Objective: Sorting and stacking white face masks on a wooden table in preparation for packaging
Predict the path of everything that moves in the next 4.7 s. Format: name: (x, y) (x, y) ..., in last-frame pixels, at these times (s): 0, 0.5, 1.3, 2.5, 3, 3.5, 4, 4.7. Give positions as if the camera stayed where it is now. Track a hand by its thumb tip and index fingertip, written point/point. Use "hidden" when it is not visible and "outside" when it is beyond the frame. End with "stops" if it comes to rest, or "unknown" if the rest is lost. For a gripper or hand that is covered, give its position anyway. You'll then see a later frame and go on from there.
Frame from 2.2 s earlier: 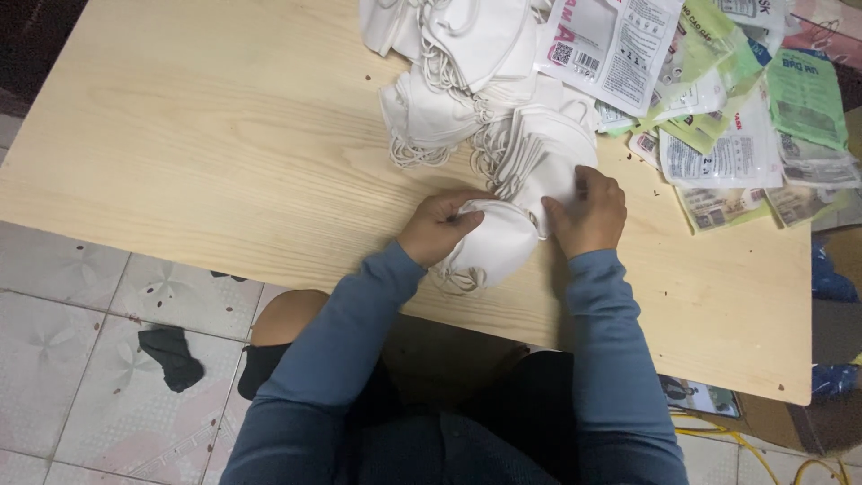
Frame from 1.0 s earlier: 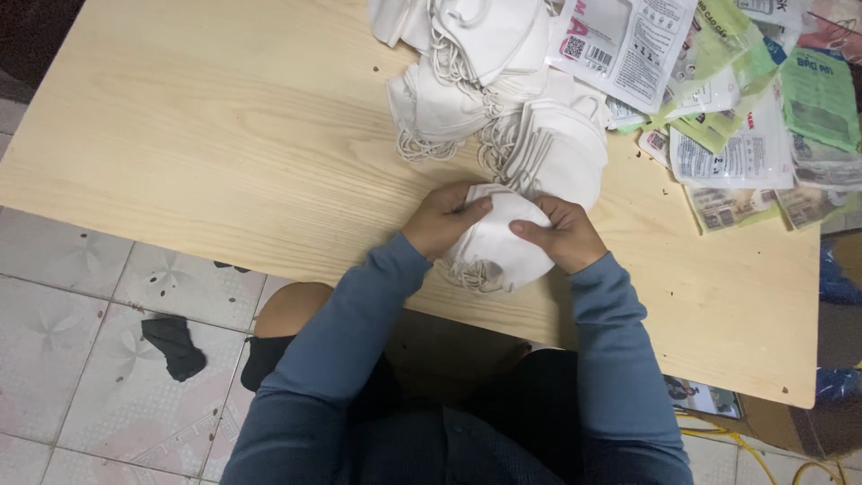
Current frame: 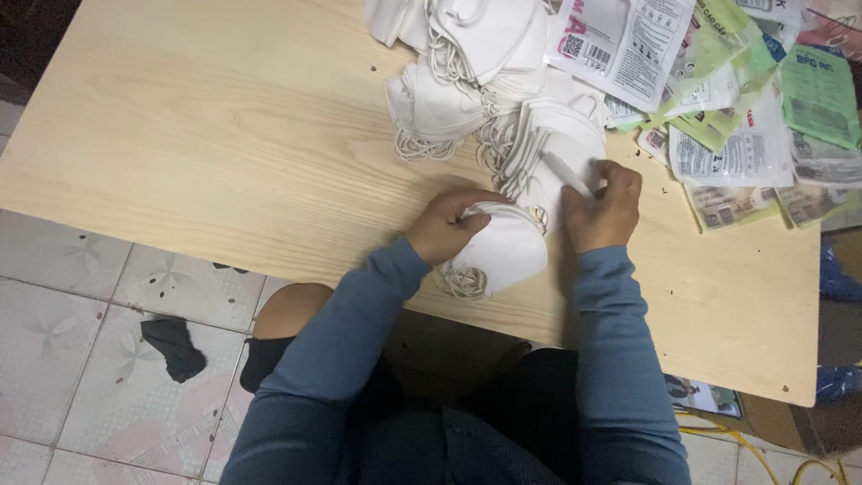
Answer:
stack of white face masks: (498, 249) (478, 234) (499, 246) (489, 241) (489, 224) (495, 221) (507, 230) (506, 216)
white face mask: (566, 178) (539, 232) hidden hidden hidden hidden hidden hidden
white face mask: hidden hidden (563, 168) (559, 201) hidden hidden hidden hidden
left hand: (488, 213)/(506, 195) (477, 190)/(479, 173) (484, 209)/(500, 190) (481, 197)/(482, 181) (469, 191)/(456, 154) (452, 184)/(464, 192) (488, 195)/(498, 204) (499, 202)/(497, 193)
right hand: (574, 189)/(602, 166) (546, 217)/(558, 204) (559, 193)/(593, 168) (565, 201)/(578, 193) (537, 215)/(549, 186) (516, 244)/(528, 208) (500, 247)/(513, 224) (530, 222)/(542, 192)

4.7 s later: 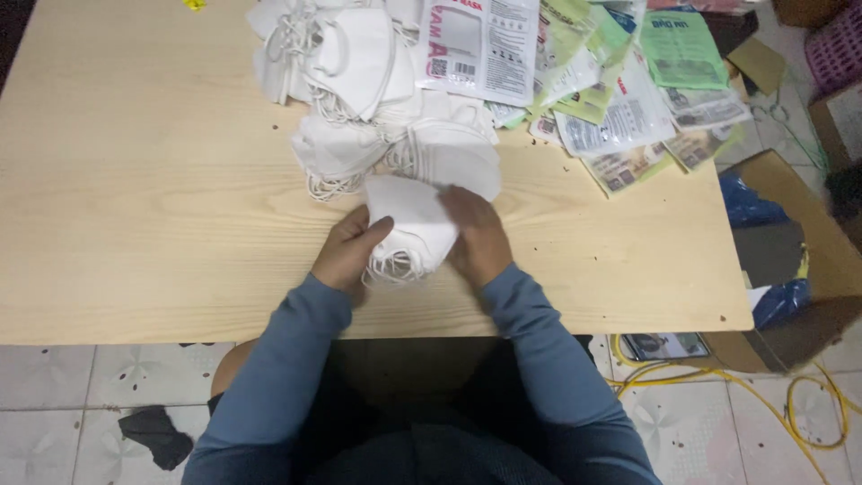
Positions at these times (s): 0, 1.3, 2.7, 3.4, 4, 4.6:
stack of white face masks: (409, 226) (395, 248) (393, 241) (391, 244) stops
left hand: (397, 216)/(396, 209) (368, 191)/(396, 201) (354, 182)/(392, 179) (346, 186)/(385, 186) (344, 188)/(380, 191) (344, 192)/(377, 200)
right hand: (433, 226)/(437, 197) (418, 239)/(412, 226) (430, 228)/(424, 222) (412, 240)/(427, 192) (423, 249)/(425, 221) (421, 245)/(422, 220)

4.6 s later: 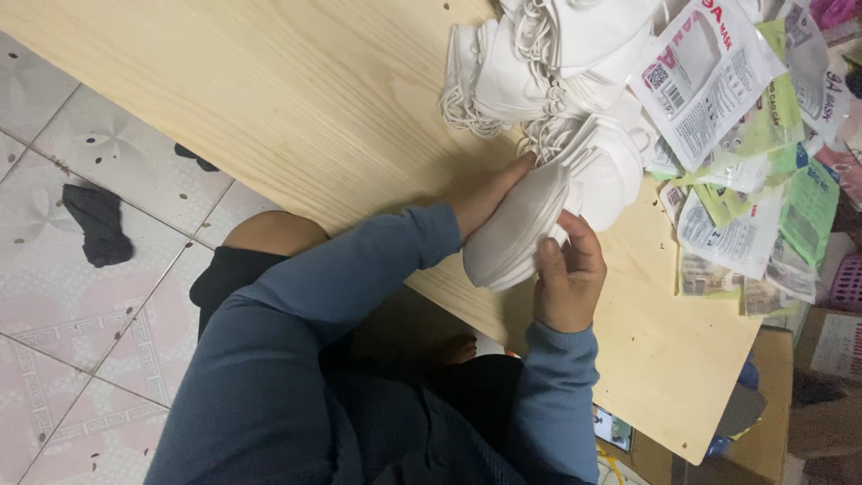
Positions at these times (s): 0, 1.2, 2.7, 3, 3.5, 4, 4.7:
stack of white face masks: (517, 226) (522, 237) (520, 252) (540, 268) (560, 246) (547, 274) (587, 283)
left hand: (548, 151)/(531, 169) (553, 154)/(537, 175) (566, 175)/(527, 173) (568, 229)/(542, 168) (544, 257)/(546, 213) (539, 280)/(553, 254) (695, 150)/(752, 125)
right hand: (547, 243)/(557, 218) (556, 239)/(580, 207) (575, 267)/(597, 206) (561, 278)/(591, 251) (542, 277)/(592, 252) (532, 299)/(561, 275) (578, 304)/(590, 293)

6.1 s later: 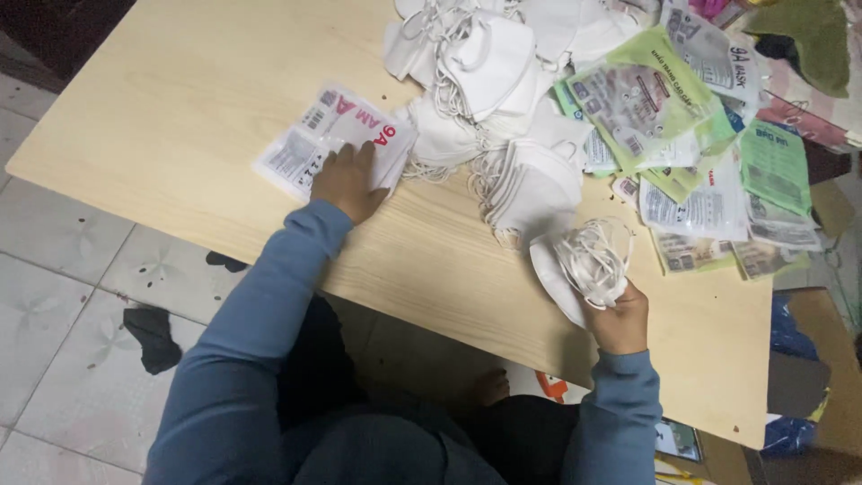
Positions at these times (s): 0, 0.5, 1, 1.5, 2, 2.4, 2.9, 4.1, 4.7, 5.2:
stack of white face masks: (582, 267) (454, 257) (427, 257) (416, 271) (358, 264) (205, 89) stops
white 9A MASK plastic pouch: (337, 145) (365, 226) (349, 234) (415, 279) (358, 262) (217, 88) stops
stack of white face masks: hidden hidden hidden hidden hidden hidden hidden (473, 205) (476, 230) (470, 210)
white face mask: hidden hidden hidden hidden hidden hidden hidden (547, 200) (487, 228) hidden
left hand: (384, 192)/(369, 145) (394, 250)/(399, 232) (389, 247)/(394, 212) (434, 324)/(435, 290) (337, 266)/(295, 249) (215, 100)/(146, 115) (453, 195)/(454, 180) (450, 175)/(450, 169) (461, 187)/(474, 193) (457, 179)/(455, 175)
right hand: (572, 286)/(589, 266) (451, 269)/(454, 249) (419, 280)/(435, 252) (420, 295)/(426, 277) (442, 271)/(437, 266) (531, 199)/(567, 173) (552, 195)/(560, 191) (583, 184)/(589, 183) (503, 201)/(509, 196) (536, 189)/(545, 183)

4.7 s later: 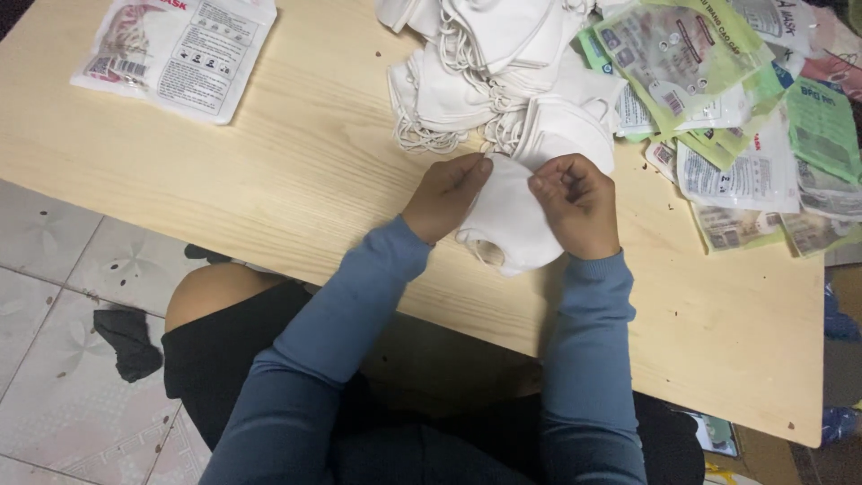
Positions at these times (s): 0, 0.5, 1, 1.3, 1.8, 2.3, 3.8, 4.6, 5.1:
stack of white face masks: (501, 216) (494, 191) (484, 201) (475, 196) (474, 221) (474, 215) (478, 212) (493, 219) (493, 219)
white face mask: hidden (562, 171) (563, 176) (588, 179) (520, 209) (519, 200) hidden hidden hidden
white face mask: hidden hidden hidden hidden hidden hidden (590, 149) (502, 211) hidden
left hand: (483, 163)/(497, 172) (479, 153)/(474, 150) (466, 158)/(459, 157) (460, 159)/(454, 157) (490, 166)/(495, 168) (478, 168)/(484, 169) (459, 167)/(469, 172) (478, 175)/(484, 166) (476, 174)/(480, 168)
right hand: (533, 179)/(540, 173) (572, 163)/(584, 156) (573, 173)/(593, 172) (625, 165)/(651, 169) (543, 183)/(562, 180) (551, 179)/(568, 174) (607, 163)/(619, 164) (518, 188)/(522, 188) (564, 167)/(604, 141)

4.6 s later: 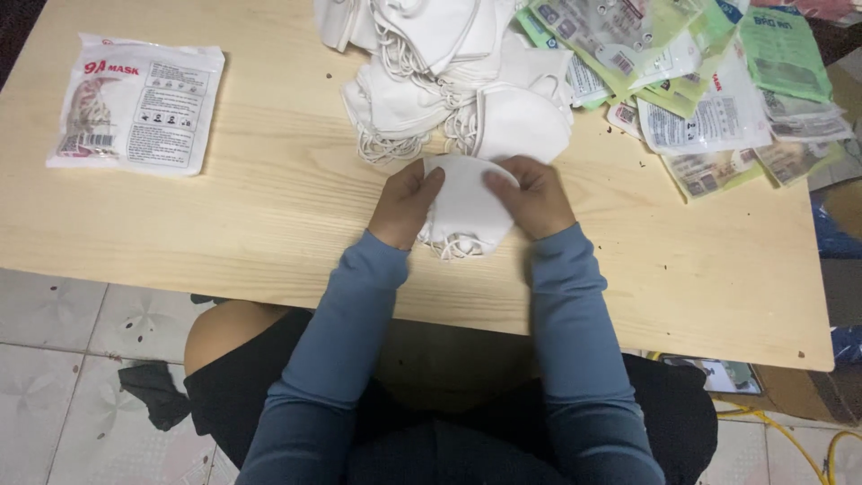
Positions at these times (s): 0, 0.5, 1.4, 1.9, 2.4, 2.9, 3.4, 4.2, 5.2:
stack of white face masks: (465, 209) (465, 208) (460, 200) (459, 201) (459, 206) (455, 209) (462, 205) (460, 220) (477, 227)
white face mask: (523, 125) (523, 125) (467, 191) (461, 194) hidden hidden hidden hidden hidden
white face mask: hidden hidden (515, 121) (515, 121) (515, 121) (523, 146) (465, 195) hidden hidden
small bunch of white face masks: hidden hidden hidden hidden hidden hidden (517, 124) (527, 135) (548, 167)
left hand: (441, 170)/(447, 159) (440, 169)/(445, 162) (433, 156)/(435, 149) (437, 166)/(439, 154) (438, 168)/(438, 165) (426, 174)/(445, 159) (442, 164)/(442, 157) (439, 176)/(443, 170) (454, 186)/(457, 178)
right hand: (482, 174)/(487, 173) (526, 145)/(558, 112) (483, 174)/(497, 167) (482, 177)/(495, 172) (525, 134)/(558, 105) (553, 135)/(571, 129) (482, 182)/(493, 169) (541, 138)/(564, 123) (574, 160)/(591, 135)

